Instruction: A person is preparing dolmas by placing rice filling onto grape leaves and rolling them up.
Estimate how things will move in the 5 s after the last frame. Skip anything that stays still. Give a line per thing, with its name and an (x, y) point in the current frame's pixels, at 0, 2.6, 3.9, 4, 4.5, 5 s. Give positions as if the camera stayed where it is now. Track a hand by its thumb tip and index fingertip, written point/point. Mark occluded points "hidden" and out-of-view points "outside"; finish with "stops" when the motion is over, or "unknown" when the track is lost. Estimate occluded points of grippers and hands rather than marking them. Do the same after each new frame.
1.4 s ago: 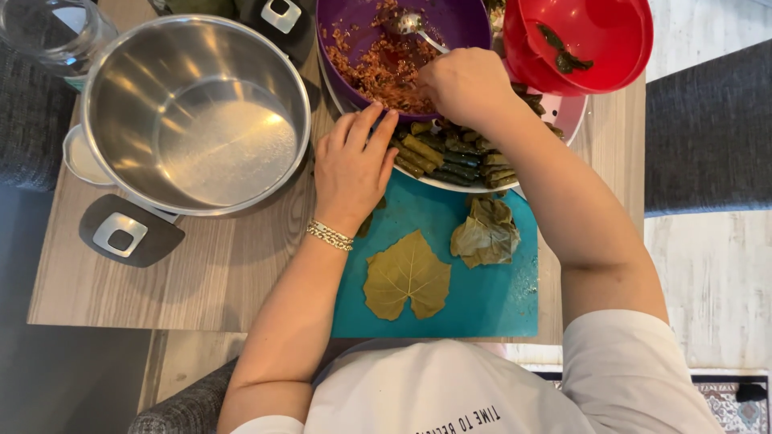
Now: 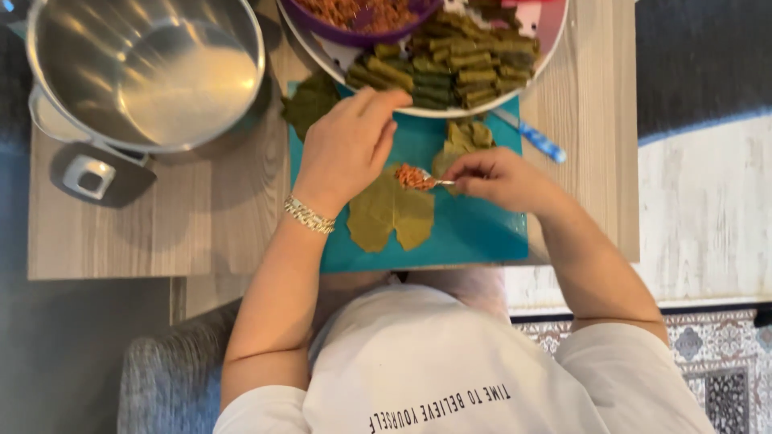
grape leaf: (391, 211) (402, 194) (382, 204) (377, 205) (381, 219) (394, 207)
portion of rice filling: (411, 177) (392, 212) (386, 223) stops
left hand: (388, 126)/(401, 103) (386, 221)/(385, 198) (357, 239)/(354, 200) (353, 238)/(351, 205) (332, 222)/(328, 211) (376, 219)/(376, 204)

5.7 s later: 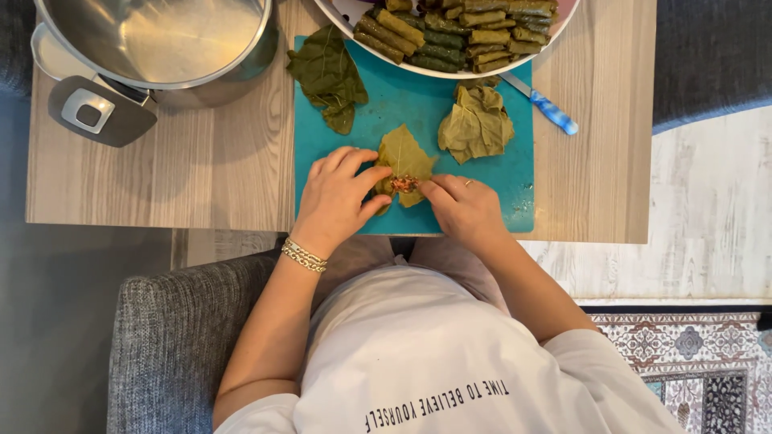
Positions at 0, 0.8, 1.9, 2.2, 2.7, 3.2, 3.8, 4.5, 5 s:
grape leaf: (403, 169) (394, 168) (402, 159) (402, 159) (401, 151) (403, 149) (401, 150) (403, 147) (400, 155)
left hand: (387, 201)/(387, 171) (388, 210)/(387, 158) (393, 174)/(388, 172) (390, 189)/(390, 175) (394, 186)/(394, 172) (395, 176)/(394, 168) (394, 177)/(397, 163) (394, 166)/(398, 147) (389, 177)/(390, 164)
right hand: (434, 197)/(422, 185) (399, 213)/(405, 153) (411, 173)/(413, 165) (405, 190)/(408, 173) (403, 176)/(407, 170) (405, 178)/(414, 165) (404, 174)/(409, 164) (403, 169)/(409, 158) (405, 179)/(409, 163)

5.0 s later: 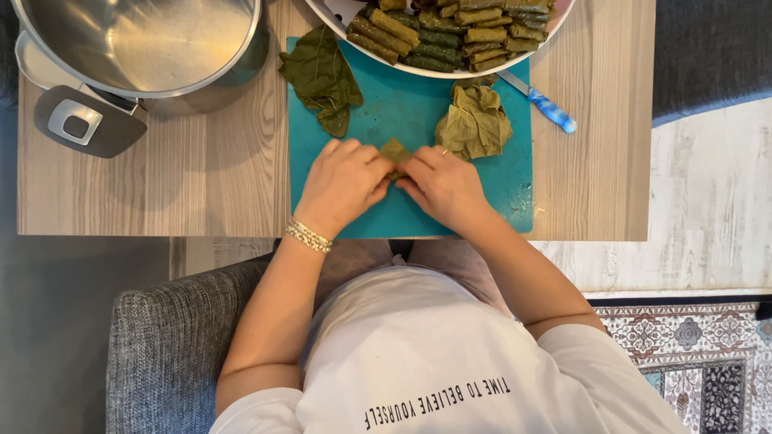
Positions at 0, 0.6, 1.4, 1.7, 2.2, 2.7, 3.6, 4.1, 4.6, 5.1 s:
grape leaf: (394, 160) (395, 165) (396, 178) (401, 183) (395, 171) (393, 159) (523, 42) hidden hidden hidden
left hand: (384, 183)/(385, 170) (389, 192)/(391, 178) (393, 193)/(391, 182) (390, 189)/(393, 178) (384, 180)/(390, 166) (386, 171)/(387, 153) (448, 107)/(441, 96) (453, 139)/(453, 114) (446, 129)/(437, 111) (446, 139)/(439, 129)
right hand: (400, 185)/(403, 169) (403, 184)/(399, 173) (402, 194)/(402, 182) (401, 193)/(404, 175) (405, 178)/(404, 164) (407, 164)/(406, 155) outside/(533, 2) unknown

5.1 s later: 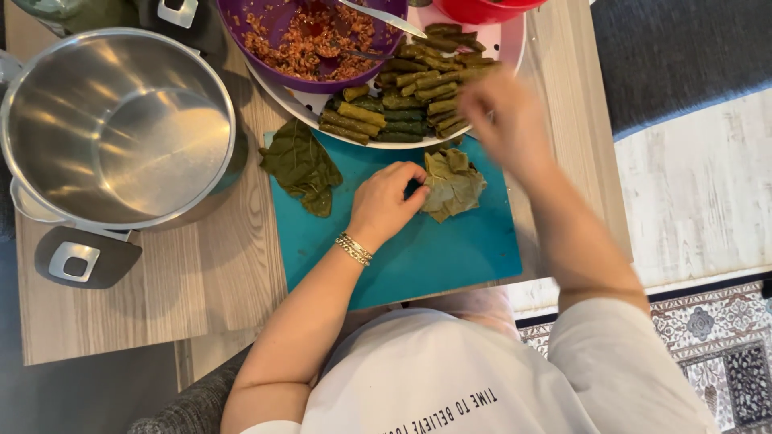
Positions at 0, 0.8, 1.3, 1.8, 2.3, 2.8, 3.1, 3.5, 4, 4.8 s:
grape leaf: (454, 186) (432, 193) (476, 160) (452, 208) (369, 227) (330, 246) stops
grape leaf: hidden hidden hidden hidden hidden hidden hidden (426, 185) (422, 182) (445, 174)
left hand: (427, 190)/(420, 182) (427, 186)/(426, 186) (418, 186)/(410, 182) (428, 191)/(439, 189) (347, 242)/(344, 230) (320, 286)/(324, 269) (322, 301)/(319, 276) (325, 315)/(316, 299) (408, 181)/(398, 180) (444, 177)/(443, 178)
right hand: (466, 109)/(467, 101) (439, 187)/(439, 181) (508, 153)/(500, 150) (498, 185)/(454, 175) (393, 228)/(378, 202) (388, 256)/(352, 256) (395, 260)/(359, 259) (410, 252)/(394, 245) (434, 189)/(434, 184) (456, 187)/(457, 181)

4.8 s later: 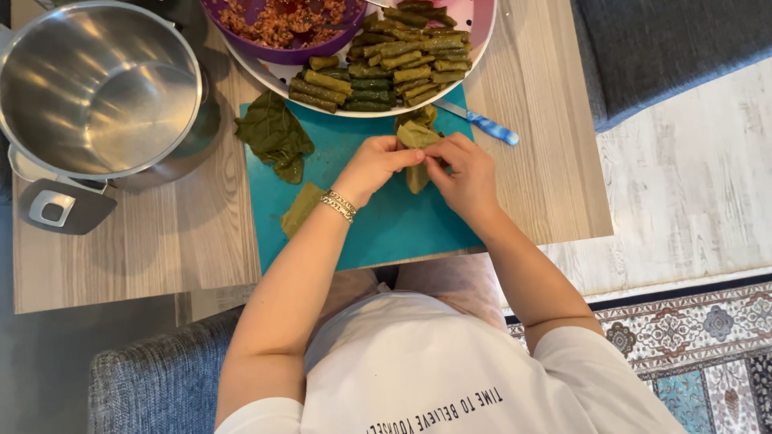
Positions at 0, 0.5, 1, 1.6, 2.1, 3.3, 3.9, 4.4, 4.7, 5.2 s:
grape leaf: (417, 147) (437, 143) (437, 142) (439, 143) (442, 147) (479, 147) (414, 227) (413, 236) (405, 187) (397, 219)
left hand: (419, 151)/(420, 154) (433, 145)/(437, 148) (439, 144)/(436, 150) (442, 147)/(431, 143) (453, 143)/(433, 149) (436, 123)/(428, 94) (409, 208)/(414, 190) (407, 233)/(409, 208) (389, 206)/(390, 172) (384, 255)/(385, 243)
right hand: (426, 158)/(427, 152) (456, 144)/(456, 143) (450, 145)/(451, 143) (450, 146)/(451, 147) (453, 141)/(454, 145) (532, 132)/(487, 119) (442, 229)/(435, 182) (434, 233)/(422, 209) (434, 192)/(435, 185) (442, 237)/(426, 229)

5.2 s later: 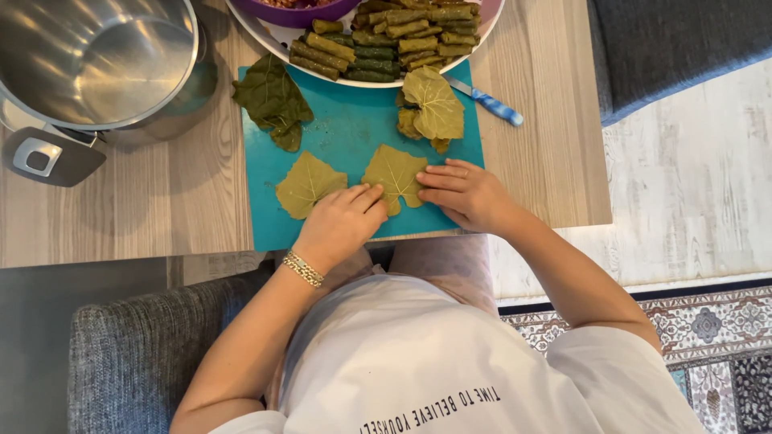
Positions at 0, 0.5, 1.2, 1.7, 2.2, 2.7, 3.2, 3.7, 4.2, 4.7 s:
small metal spoon: hidden hidden hidden hidden outside (375, 14) (433, 165) (430, 162) (437, 154) (447, 154)
grape leaf: (394, 177) (393, 173) (393, 173) (393, 173) (393, 173) (393, 173) (409, 169) stops
portion of rice filling: hidden hidden hidden hidden outside (353, 14) (416, 169) (410, 165) (406, 178) (413, 177)
left hand: (378, 217)/(380, 204) (368, 224)/(357, 211) (312, 58)/(292, 20) (312, 55)/(295, 18) (312, 54)/(297, 22) (308, 48)/(299, 28) (399, 174)/(404, 148) (401, 186)/(403, 168) (405, 190)/(406, 168) (417, 186)/(410, 174)
right hand: (439, 203)/(423, 193) (451, 197)/(443, 179) outside outside outside (419, 20)/(406, 20) (458, 164)/(451, 164) (454, 160)/(450, 158) (468, 156)/(464, 152) (480, 157)/(474, 155)

